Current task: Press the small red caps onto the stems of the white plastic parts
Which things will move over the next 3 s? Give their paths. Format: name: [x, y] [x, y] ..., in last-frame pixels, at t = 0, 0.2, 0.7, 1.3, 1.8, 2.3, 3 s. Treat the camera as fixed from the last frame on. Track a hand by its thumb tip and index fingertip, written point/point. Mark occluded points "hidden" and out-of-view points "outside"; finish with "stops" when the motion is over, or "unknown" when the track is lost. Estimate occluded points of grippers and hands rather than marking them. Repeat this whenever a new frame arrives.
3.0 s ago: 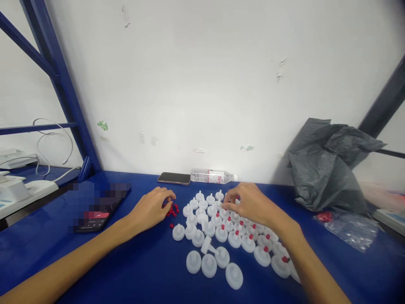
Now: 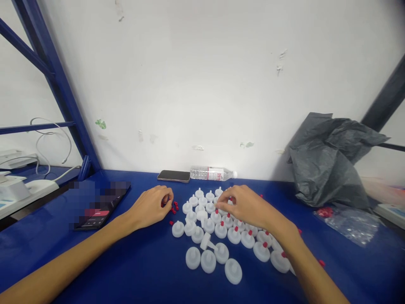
white plastic part with stem: [210, 207] [210, 207] [208, 204] [197, 207] [220, 197] [215, 214] [215, 219]
left hand: [169, 200]/[170, 203] [170, 199]/[170, 203] [176, 199]/[179, 200] [179, 198]/[173, 213] [173, 194]/[170, 198] [173, 200]/[172, 205] [172, 193]/[172, 200]
right hand: [217, 203]/[218, 210] [217, 212]/[220, 216] [201, 207]/[200, 198] [191, 212]/[194, 201] [213, 195]/[215, 198] [217, 211]/[215, 217] [223, 235]/[221, 232]

